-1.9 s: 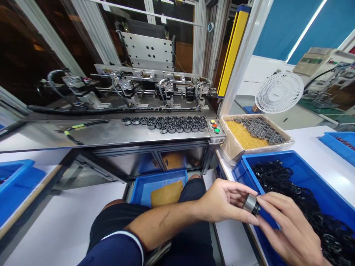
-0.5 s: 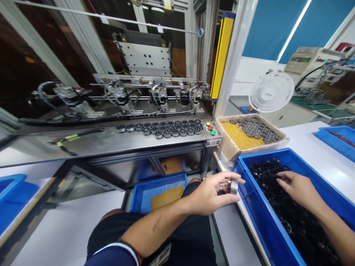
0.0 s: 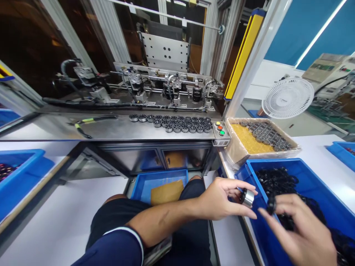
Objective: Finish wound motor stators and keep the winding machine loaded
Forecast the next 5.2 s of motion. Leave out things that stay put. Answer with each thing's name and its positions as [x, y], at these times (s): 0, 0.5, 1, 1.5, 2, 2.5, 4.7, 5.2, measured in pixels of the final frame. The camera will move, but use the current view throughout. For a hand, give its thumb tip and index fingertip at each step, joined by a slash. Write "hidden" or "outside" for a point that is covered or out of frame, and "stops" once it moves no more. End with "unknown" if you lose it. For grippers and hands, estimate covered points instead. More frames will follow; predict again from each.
silver metal stator core: [248, 198] [260, 212] [257, 210] [252, 209] [250, 208] [254, 224] hidden hidden
black plastic stator end cap: [243, 196] [254, 209] [251, 207] [246, 207] hidden hidden hidden hidden
black plastic stator end cap: [271, 203] [266, 217] [264, 214] [258, 214] [257, 215] [259, 231] hidden hidden
left hand: [260, 231]/[257, 192] [269, 251]/[266, 204] [267, 255]/[265, 204] [257, 252]/[260, 204] [259, 228]/[265, 198] [261, 243]/[279, 221] [267, 143]/[269, 134] [220, 200]/[228, 177]
right hand: [269, 205]/[275, 210] [268, 219]/[267, 226] [269, 220]/[264, 208] [268, 222]/[260, 211] [262, 221]/[260, 198] [260, 227]/[253, 210] unknown

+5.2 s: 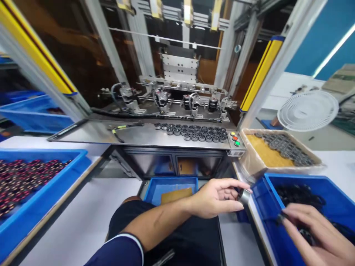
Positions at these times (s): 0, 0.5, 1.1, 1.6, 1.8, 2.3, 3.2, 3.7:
silver metal stator core: [245, 197] [267, 233] [265, 225] [264, 225] [267, 230] [250, 205] [272, 232] [268, 229]
black plastic stator end cap: hidden [274, 241] [272, 231] [270, 233] [267, 237] [245, 204] [264, 228] [261, 224]
left hand: [246, 213]/[250, 191] outside/[276, 227] outside/[270, 220] [273, 248]/[277, 220] [275, 248]/[284, 230] [266, 226]/[262, 203] outside/[282, 227] outside/[278, 225]

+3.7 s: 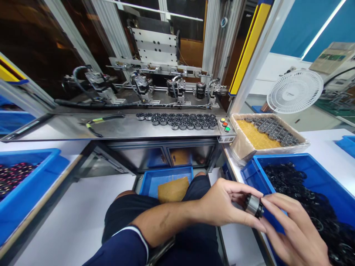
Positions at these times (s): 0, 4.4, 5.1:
silver metal stator core: hidden [246, 179] [258, 203]
black plastic stator end cap: hidden [275, 189] [265, 209]
left hand: [263, 251]/[263, 199] [252, 194]/[254, 173] [263, 242]/[264, 195]
right hand: [265, 213]/[262, 202] [275, 201]/[276, 186] [268, 212]/[266, 201]

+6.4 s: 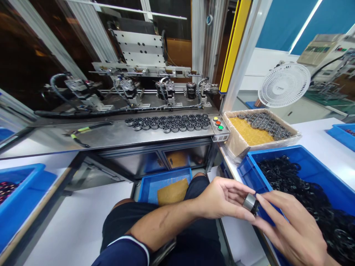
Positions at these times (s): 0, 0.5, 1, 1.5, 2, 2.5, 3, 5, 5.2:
silver metal stator core: [250, 202] [249, 202] [250, 202] [245, 196] [244, 199] [231, 197] [247, 205] hidden [241, 200]
black plastic stator end cap: [255, 207] [257, 210] [257, 208] [250, 201] [249, 205] [255, 208] [253, 210] hidden [235, 198]
left hand: [253, 237]/[254, 195] [256, 224]/[255, 197] [257, 219]/[257, 194] [248, 211]/[255, 187] [250, 219]/[257, 190] [247, 220]/[250, 186] [253, 253]/[254, 200] unknown
right hand: [257, 211]/[256, 201] [260, 220]/[259, 201] [259, 214]/[259, 201] unknown

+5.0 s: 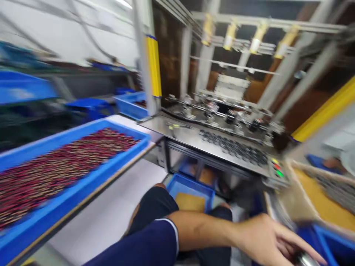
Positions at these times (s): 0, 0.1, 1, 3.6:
silver metal stator core: hidden outside [295, 259] [161, 158]
black plastic stator end cap: hidden outside [286, 251] hidden

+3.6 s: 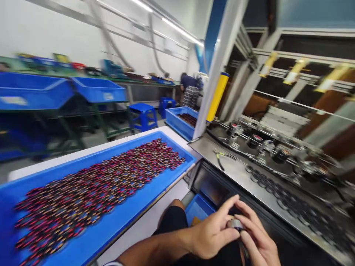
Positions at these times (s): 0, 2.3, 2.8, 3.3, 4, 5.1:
cutting pliers with green and black handles: [219, 156] [229, 124] [225, 126] [225, 128] [226, 128] [255, 139]
left hand: [245, 238]/[240, 198] [230, 163]/[226, 166] unknown
right hand: [246, 234]/[237, 223] [229, 119]/[225, 122] [228, 119]/[224, 122] [229, 121]/[226, 124] [230, 121]/[226, 124] [258, 134]/[253, 135]

